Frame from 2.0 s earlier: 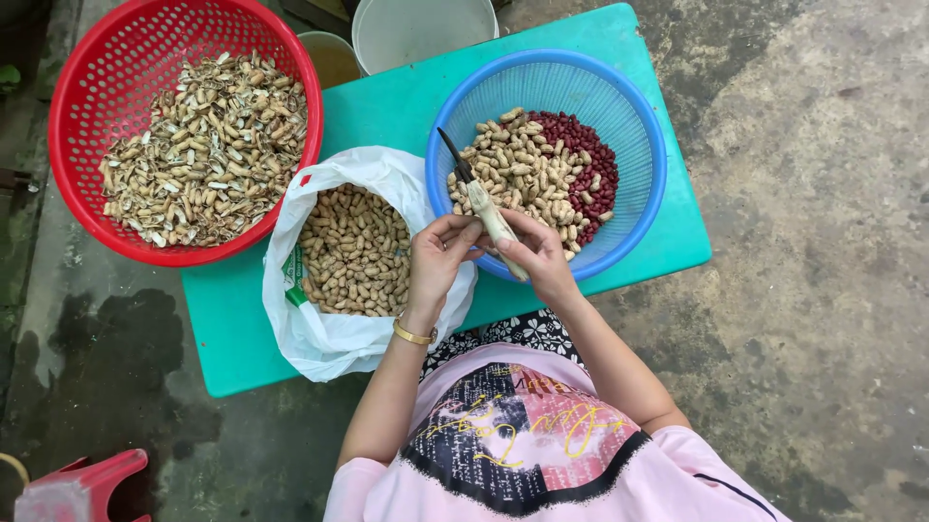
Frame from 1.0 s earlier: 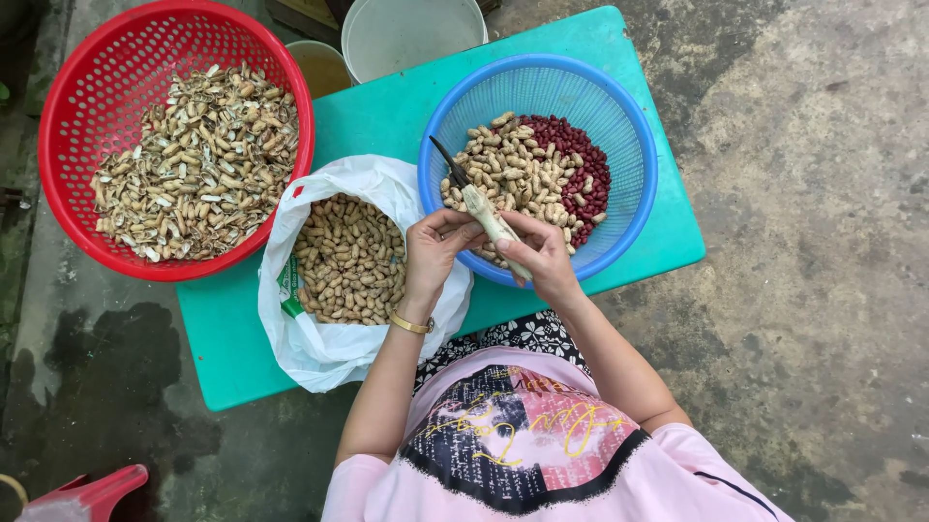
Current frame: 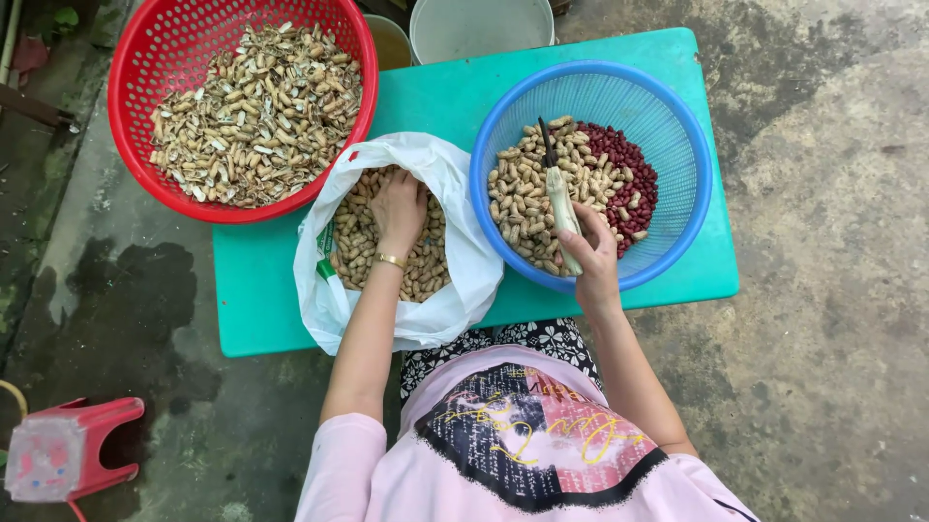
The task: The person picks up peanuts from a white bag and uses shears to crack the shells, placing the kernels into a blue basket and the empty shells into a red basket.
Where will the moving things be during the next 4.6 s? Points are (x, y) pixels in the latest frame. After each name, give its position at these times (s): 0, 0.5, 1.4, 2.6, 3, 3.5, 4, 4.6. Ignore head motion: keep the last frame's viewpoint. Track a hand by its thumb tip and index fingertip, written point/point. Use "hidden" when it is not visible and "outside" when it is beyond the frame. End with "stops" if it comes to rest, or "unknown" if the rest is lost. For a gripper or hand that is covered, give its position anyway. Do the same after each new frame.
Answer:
pruning shears with cream handles: (557, 190) (514, 212) (529, 202) (592, 176) (569, 181) (548, 194) (539, 199) (537, 201)
peanut in shell: hidden (478, 216) (527, 229) hidden hidden hidden hidden hidden
peanut in shell: hidden hidden hidden hidden hidden (513, 209) (531, 223) (536, 228)
left hand: (421, 188)/(417, 173) (469, 227)/(470, 212) (517, 234)/(519, 224) (411, 202)/(409, 193) (413, 192)/(407, 182) (501, 218)/(505, 204) (521, 229)/(522, 219) (532, 232)/(535, 223)
right hand: (563, 234)/(564, 203) (534, 256)/(510, 224) (547, 248)/(539, 218) (603, 221)/(585, 193) (589, 225)/(555, 201) (553, 244)/(545, 214) stops

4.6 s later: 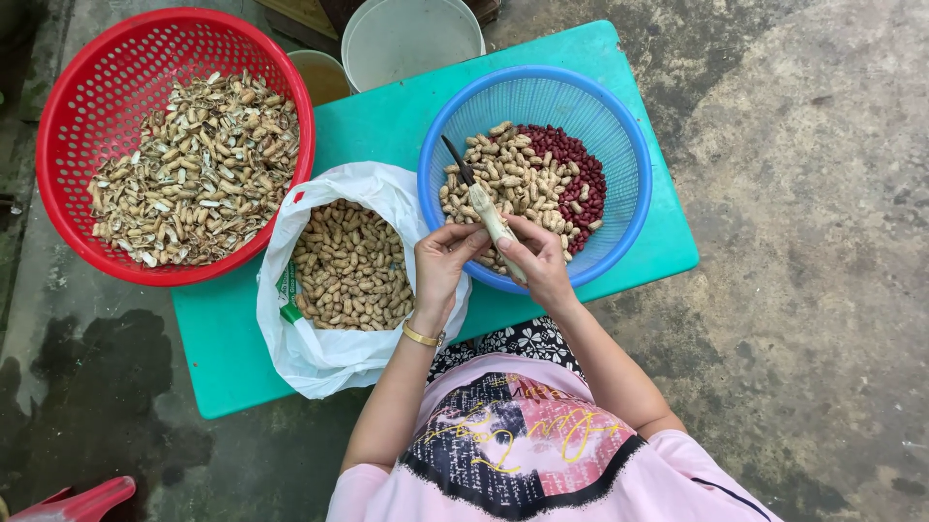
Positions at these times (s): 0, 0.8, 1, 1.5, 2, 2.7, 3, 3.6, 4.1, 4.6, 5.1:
pruning shears with cream handles: (482, 204) (481, 207) (495, 194) (521, 173) (506, 196) (469, 210) (469, 215) (469, 213) (471, 211) (475, 204) (499, 180)
peanut in shell: hidden hidden hidden hidden (385, 228) (469, 233) (472, 238) (476, 243) (480, 244) (484, 236) hidden
left hand: (483, 235)/(484, 226) (481, 234)/(482, 227) (450, 240)/(449, 230) (353, 214)/(345, 206) (384, 242)/(382, 227) (461, 244)/(462, 230) (464, 246)/(465, 233) (469, 250)/(471, 238) (475, 249)/(477, 238) (478, 239)/(481, 231) (440, 238)/(440, 230)
right hand: (503, 243)/(497, 217) (505, 244)/(497, 220) (515, 231)/(507, 219) (547, 206)/(525, 192) (524, 238)/(498, 211) (488, 252)/(482, 223) (491, 255)/(485, 222) (490, 255)/(485, 222) (491, 254)/(486, 220) (498, 243)/(489, 216) (501, 230)/(517, 186)

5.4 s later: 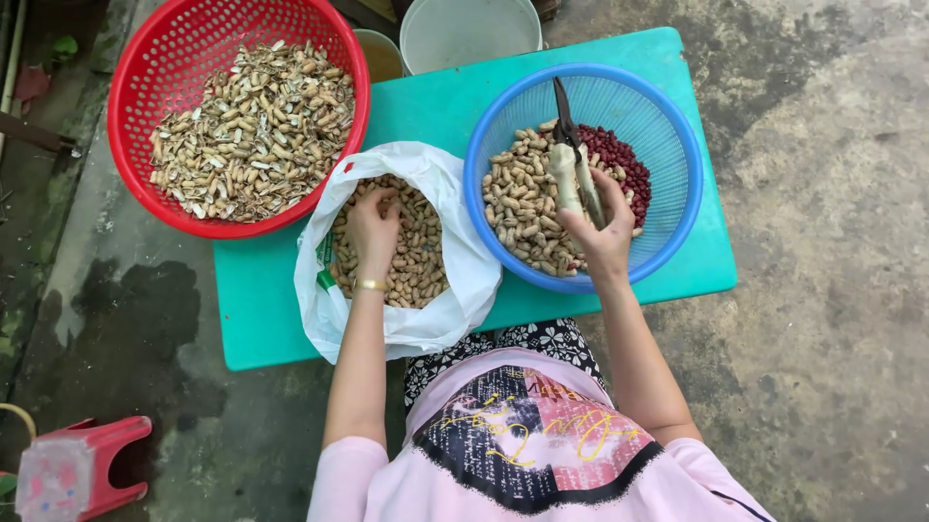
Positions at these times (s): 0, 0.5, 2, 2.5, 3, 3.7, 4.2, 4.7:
pruning shears with cream handles: (572, 160) (628, 167) (524, 192) (572, 174) (547, 187) (524, 197) (522, 196) (554, 180)
peanut in shell: hidden hidden hidden hidden (429, 204) (518, 215) (518, 221) hidden
left hand: (395, 205)/(393, 195) (409, 204)/(408, 196) (509, 224)/(509, 215) (419, 214)/(417, 204) (423, 211)/(425, 194) (511, 227)/(508, 213) (513, 226)/(511, 217) (475, 224)/(473, 214)
right hand: (566, 213)/(587, 173) (651, 214)/(605, 185) (537, 237)/(537, 205) (586, 215)/(570, 188) (569, 230)/(541, 204) (539, 237)/(529, 212) (537, 240)/(530, 210) (553, 227)/(568, 190)

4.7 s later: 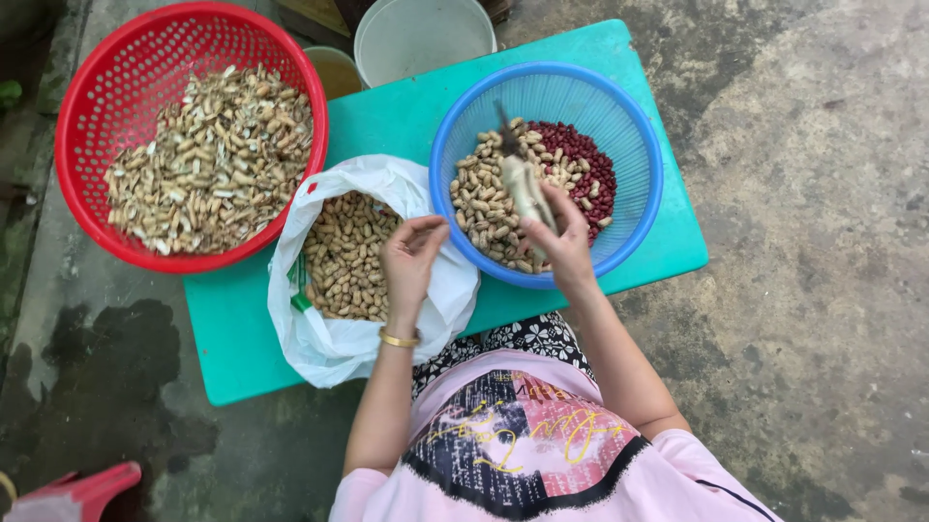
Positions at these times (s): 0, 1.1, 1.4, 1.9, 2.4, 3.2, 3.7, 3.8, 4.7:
pruning shears with cream handles: (518, 175) (476, 209) (483, 205) (496, 198) (551, 160) (505, 192) (479, 204) (482, 203) (490, 202)
peanut in shell: hidden (447, 221) (480, 225) (495, 222) hidden hidden hidden hidden hidden
peanut in shell: hidden hidden hidden hidden hidden (407, 230) (480, 224) (486, 224) hidden
left hand: (444, 228)/(441, 217) (443, 234)/(439, 219) (475, 233)/(476, 221) (487, 232)/(487, 218) (399, 257)/(398, 247) (402, 230)/(401, 228) (474, 227)/(479, 220) (477, 227)/(481, 218) (468, 229)/(472, 224)
right hand: (522, 223)/(533, 183) (496, 248)/(475, 222) (499, 251)/(487, 217) (514, 237)/(503, 212) (559, 206)/(549, 174) (525, 238)/(501, 206) (498, 253)/(495, 211) (501, 248)/(495, 214) (505, 242)/(506, 208)

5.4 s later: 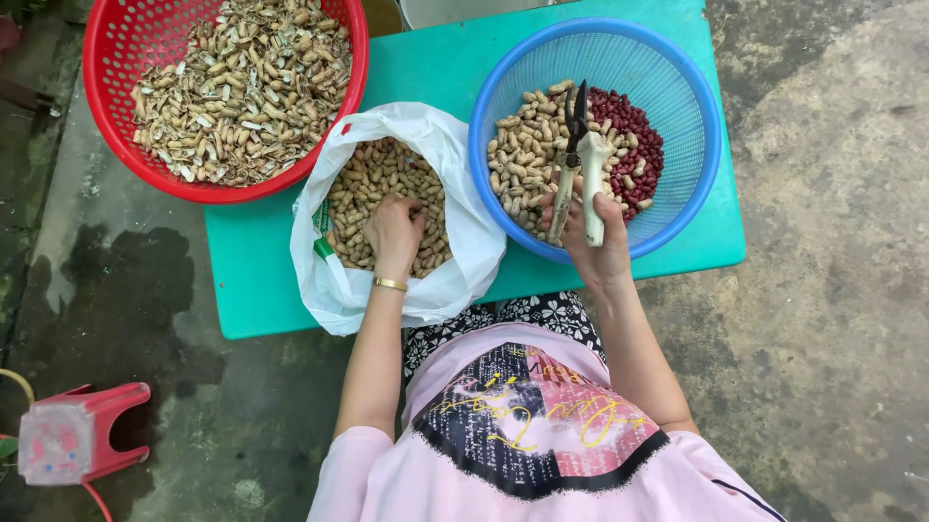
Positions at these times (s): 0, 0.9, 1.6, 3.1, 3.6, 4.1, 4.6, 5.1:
pruning shears with cream handles: (582, 158) (523, 186) (528, 177) (533, 173) (532, 175) (527, 180) (532, 176) (569, 167)
peanut in shell: hidden (500, 192) (528, 208) (535, 213) (536, 211) (532, 211) (527, 203) hidden
left hand: (424, 216)/(419, 208) (489, 203)/(494, 186) (520, 212)/(523, 205) (529, 218)/(530, 208) (529, 217)/(531, 208) (525, 216)/(529, 206) (518, 211)/(521, 202) (518, 206)/(514, 185)
right hand: (601, 198)/(560, 175) (538, 236)/(517, 196) (545, 221)/(537, 191) (550, 219)/(541, 188) (549, 223)/(544, 187) (541, 227)/(543, 189) (547, 221)/(545, 191) (598, 203)/(556, 188)

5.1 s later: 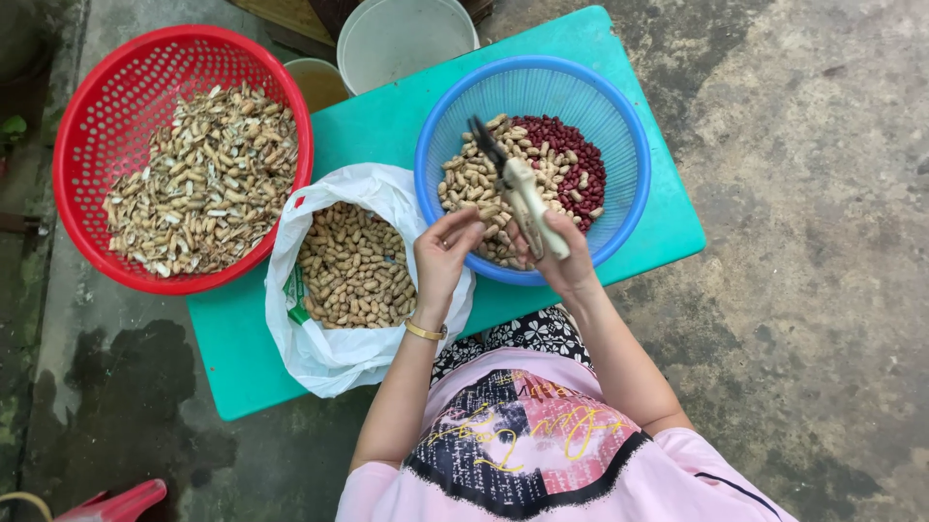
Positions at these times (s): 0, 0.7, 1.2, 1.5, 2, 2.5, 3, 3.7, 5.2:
pruning shears with cream handles: (518, 183) (509, 190) (471, 217) (473, 211) (494, 197) (538, 162) (511, 190) (488, 198) (487, 200)
peanut in shell: hidden hidden (454, 240) (474, 235) hidden hidden hidden hidden hidden
left hand: (479, 227)/(472, 208) (402, 261)/(401, 255) (447, 248)/(444, 237) (468, 241)/(465, 233) (462, 231)/(456, 225) (400, 273)/(400, 260) (398, 270)/(394, 265) (486, 247)/(485, 235) (485, 243)/(484, 236)
right hand: (550, 211)/(513, 203) (542, 224)/(492, 210) (493, 251)/(472, 236) (497, 245)/(478, 222) (514, 233)/(501, 209) (554, 200)/(539, 184) (549, 225)/(490, 211) (505, 238)/(493, 212) (512, 231)/(496, 211)

